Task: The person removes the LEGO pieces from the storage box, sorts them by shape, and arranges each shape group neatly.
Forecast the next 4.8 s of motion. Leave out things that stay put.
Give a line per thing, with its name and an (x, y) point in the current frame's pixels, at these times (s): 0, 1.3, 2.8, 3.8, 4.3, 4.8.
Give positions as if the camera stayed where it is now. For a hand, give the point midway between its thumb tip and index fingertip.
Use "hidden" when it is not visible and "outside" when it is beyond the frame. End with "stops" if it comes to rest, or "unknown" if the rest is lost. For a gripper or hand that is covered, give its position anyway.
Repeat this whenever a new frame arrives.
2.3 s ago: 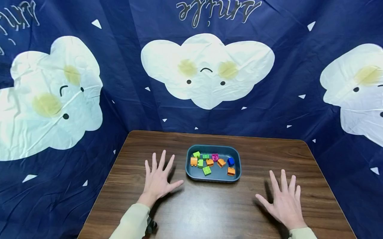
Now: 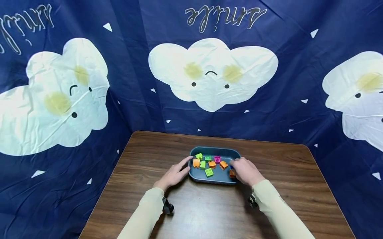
orange LEGO brick: (232, 174) (229, 175) hidden (226, 168) stops
right hand: (227, 170) (228, 175) (228, 174) (221, 170) (218, 170) (216, 171)

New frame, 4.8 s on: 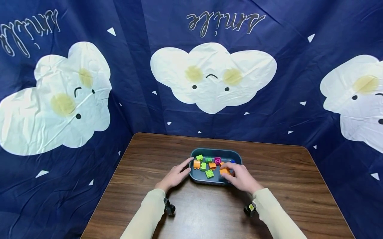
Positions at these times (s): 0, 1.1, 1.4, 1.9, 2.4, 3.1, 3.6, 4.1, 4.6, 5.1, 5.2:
orange LEGO brick: (224, 172) (216, 180) (209, 187) (199, 197) (196, 196) (192, 194) stops
right hand: (216, 173) (210, 183) (203, 190) (193, 200) (190, 197) (186, 195) (186, 195) (186, 195) (187, 195) (191, 194) (191, 193)

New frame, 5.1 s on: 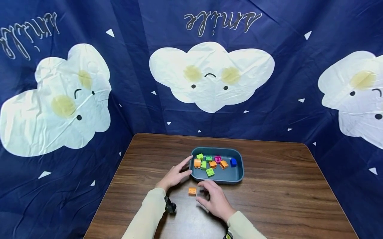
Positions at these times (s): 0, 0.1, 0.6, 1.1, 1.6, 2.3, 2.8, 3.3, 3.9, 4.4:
right hand: (191, 193) (192, 192) (204, 175) (218, 163) (220, 163) (218, 166) (218, 167) (217, 168) (216, 167) (216, 164)

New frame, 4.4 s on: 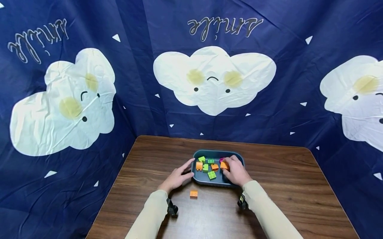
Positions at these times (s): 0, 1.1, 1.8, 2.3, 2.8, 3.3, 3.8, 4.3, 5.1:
orange LEGO brick: (224, 165) (225, 168) (219, 173) (217, 179) (216, 184) (213, 188) (211, 192) (209, 196) (208, 196)
right hand: (218, 166) (216, 169) (210, 174) (208, 180) (206, 185) (204, 190) (202, 196) (200, 199) (200, 199)

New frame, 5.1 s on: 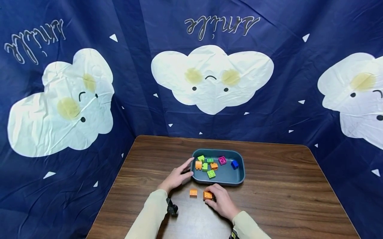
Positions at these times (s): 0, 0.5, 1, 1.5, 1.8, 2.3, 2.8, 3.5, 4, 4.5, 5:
right hand: (199, 198) (198, 196) (199, 196) (198, 196) (200, 196) (201, 194) (208, 179) (211, 167) (208, 165) (205, 166) (205, 168)

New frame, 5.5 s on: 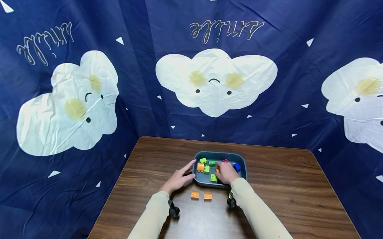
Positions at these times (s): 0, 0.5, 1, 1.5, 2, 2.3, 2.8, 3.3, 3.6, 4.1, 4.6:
orange LEGO brick: (218, 170) (219, 171) (220, 172) (220, 172) (220, 172) (221, 172) (221, 172) (222, 170) (223, 171) (224, 174) (223, 183)
right hand: (210, 172) (212, 172) (213, 173) (213, 174) (212, 174) (213, 174) (213, 173) (215, 170) (216, 170) (217, 174) (216, 184)

